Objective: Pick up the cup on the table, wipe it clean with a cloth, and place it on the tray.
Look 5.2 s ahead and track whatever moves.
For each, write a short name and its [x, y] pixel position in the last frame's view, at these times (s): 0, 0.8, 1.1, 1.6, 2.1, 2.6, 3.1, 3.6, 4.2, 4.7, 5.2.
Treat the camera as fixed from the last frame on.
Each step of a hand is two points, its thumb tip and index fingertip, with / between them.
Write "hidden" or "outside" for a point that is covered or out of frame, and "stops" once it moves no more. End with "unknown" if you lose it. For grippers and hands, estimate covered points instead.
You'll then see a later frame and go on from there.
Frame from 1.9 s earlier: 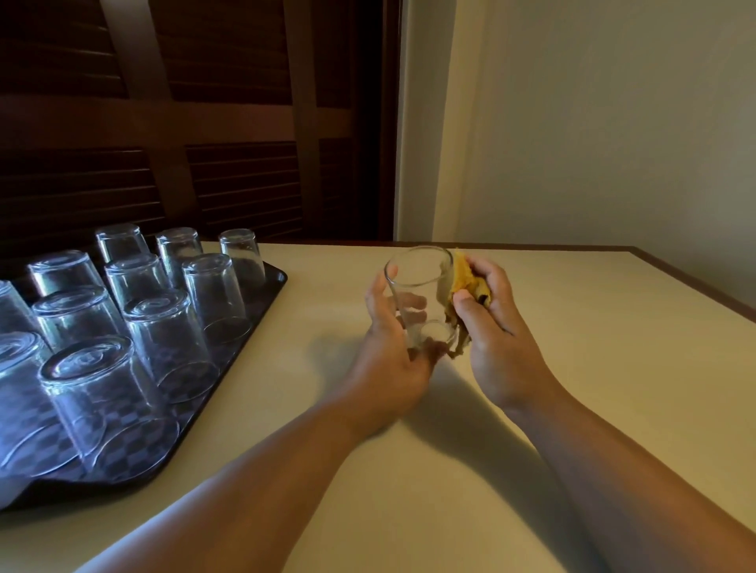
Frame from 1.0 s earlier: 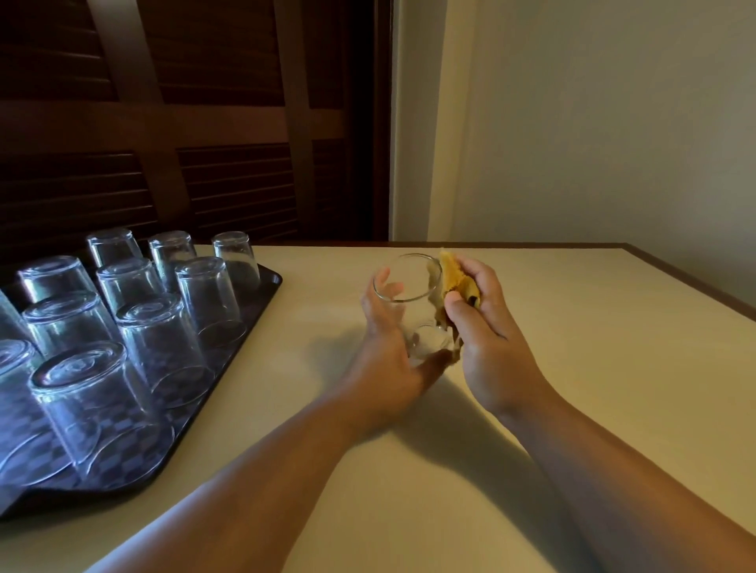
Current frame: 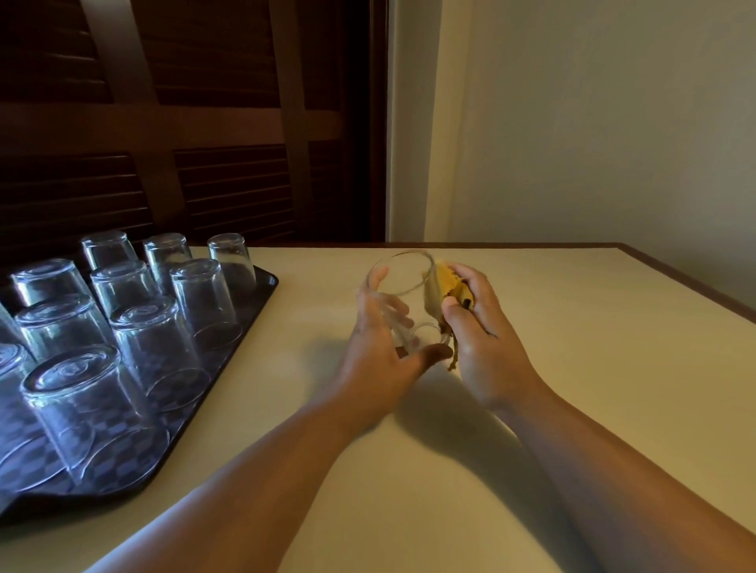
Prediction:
clear drinking glass: [409, 302] [397, 311] [415, 323] [408, 326] [408, 326] [411, 325] [408, 338] [411, 344] [403, 323] [402, 318] [400, 332]
yellow cloth: [452, 295] [449, 307] [451, 337] [449, 371] [450, 366] [451, 331] [448, 320] [449, 324] [439, 368] [445, 327] [444, 318]
left hand: [439, 350]/[386, 267] [388, 341]/[394, 276] [384, 337]/[414, 280] [403, 326]/[401, 289] [410, 333]/[398, 293] [414, 342]/[400, 298] [424, 363]/[415, 310] [430, 375]/[420, 325] [410, 338]/[397, 293] [410, 335]/[394, 285] [412, 356]/[402, 297]
right hand: [446, 299]/[435, 265] [431, 299]/[433, 268] [433, 312]/[432, 327] [428, 327]/[420, 347] [429, 330]/[424, 344] [435, 323]/[438, 335] [433, 321]/[438, 327] [434, 327]/[439, 333] [427, 329]/[419, 342] [431, 322]/[432, 331] [428, 320]/[430, 327]

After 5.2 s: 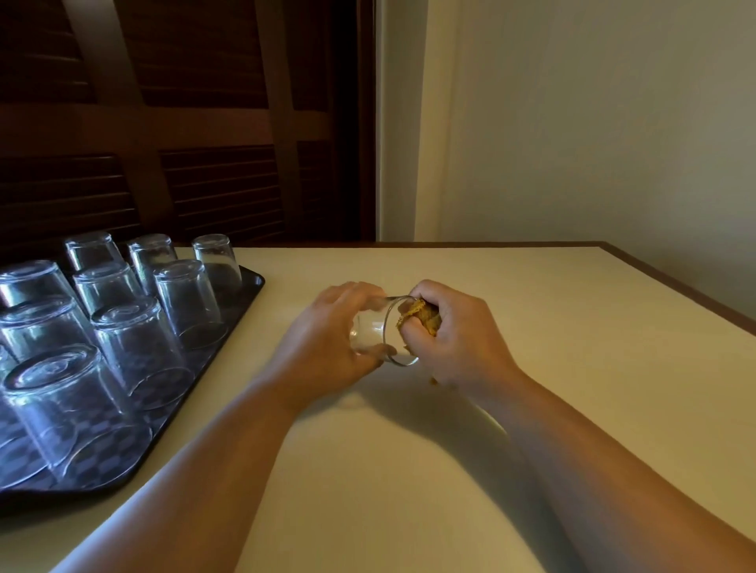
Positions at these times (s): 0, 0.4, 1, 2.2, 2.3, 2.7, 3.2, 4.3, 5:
clear drinking glass: [380, 330] [380, 333] [388, 322] [335, 292] [313, 288] [394, 332] [386, 329] [235, 411] outside
yellow cloth: [421, 315] [418, 317] [423, 372] [406, 320] [404, 322] [425, 307] [420, 309] [293, 492] [132, 503]
left hand: [392, 353]/[382, 296] [402, 358]/[386, 295] [395, 340]/[385, 289] [327, 253]/[341, 268] [305, 250]/[321, 259] [414, 352]/[399, 300] [410, 345]/[391, 295] [138, 478]/[147, 419] outside
right hand: [405, 318]/[408, 324] [406, 319]/[407, 325] [404, 334]/[394, 347] [384, 318]/[398, 282] [391, 314]/[415, 293] [405, 301]/[414, 293] [399, 305]/[400, 296] [273, 508]/[288, 504] [113, 518]/[113, 509]

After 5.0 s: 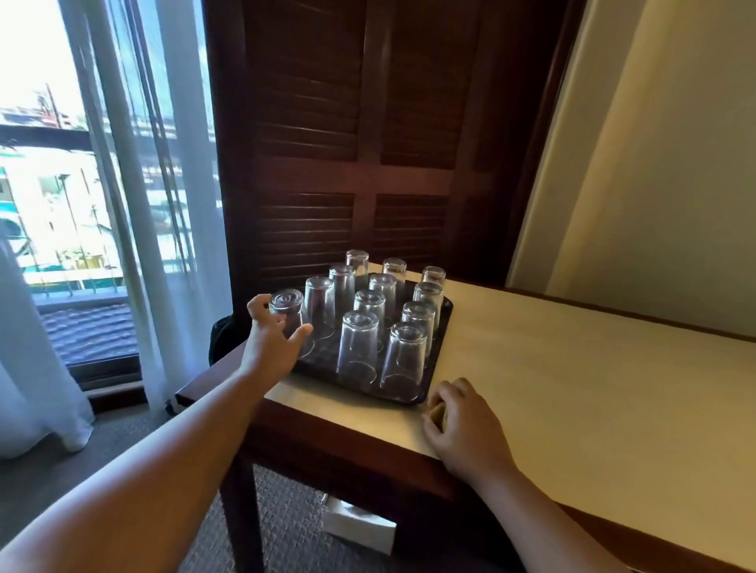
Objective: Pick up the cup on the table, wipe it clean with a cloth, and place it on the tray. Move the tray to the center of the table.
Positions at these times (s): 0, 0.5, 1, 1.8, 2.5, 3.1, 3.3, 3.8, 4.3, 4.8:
clear drinking glass: [292, 323] [289, 325] [749, 519] stops
yellow cloth: [436, 412] [348, 407] hidden hidden hidden outside outside hidden hidden hidden
dark rectangular tray: [366, 339] [366, 339] [367, 341] [461, 385] [542, 421] [554, 423] [549, 423] [549, 429] [551, 431] [559, 427]
left hand: [310, 328]/[272, 300] [308, 337]/[274, 318] [308, 337]/[262, 313] [354, 381]/[345, 352] [423, 386]/[428, 374] [430, 394]/[427, 388] [425, 404]/[420, 394] [426, 426]/[415, 415] [426, 430]/[415, 424] [436, 434]/[422, 425]
right hand: [422, 417]/[430, 411] [339, 406]/[349, 369] [367, 403]/[354, 384] [605, 459]/[585, 441] outside/[749, 441] outside outside/[747, 531] outside/[732, 504] outside/[754, 520] [736, 568]/outside

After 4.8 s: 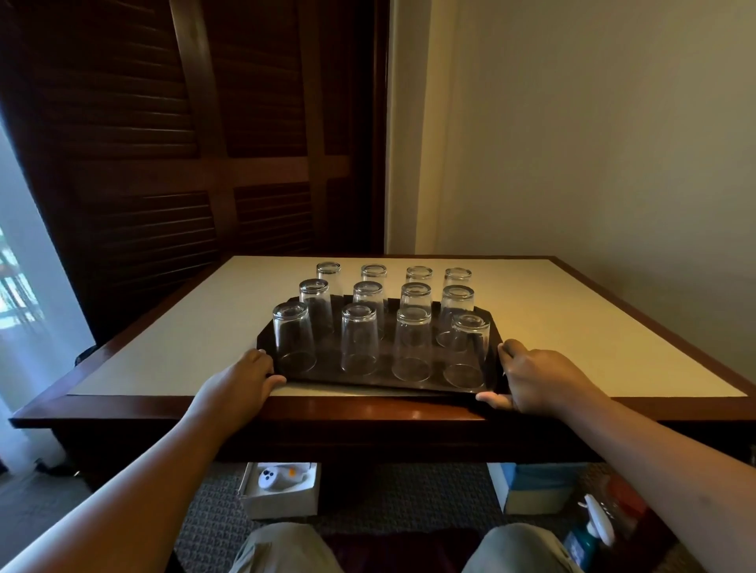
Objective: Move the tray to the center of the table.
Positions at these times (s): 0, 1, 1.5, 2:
yellow cloth: hidden [496, 349] [473, 314] [466, 300]
dark rectangular tray: [382, 345] [383, 302] [381, 279] [381, 274]
left hand: [283, 377]/[273, 374] [317, 329]/[293, 304] [325, 302]/[303, 281] [321, 293]/[299, 280]
right hand: [475, 394]/[499, 354] [461, 330]/[479, 301] [446, 301]/[462, 285] [455, 301]/[470, 290]

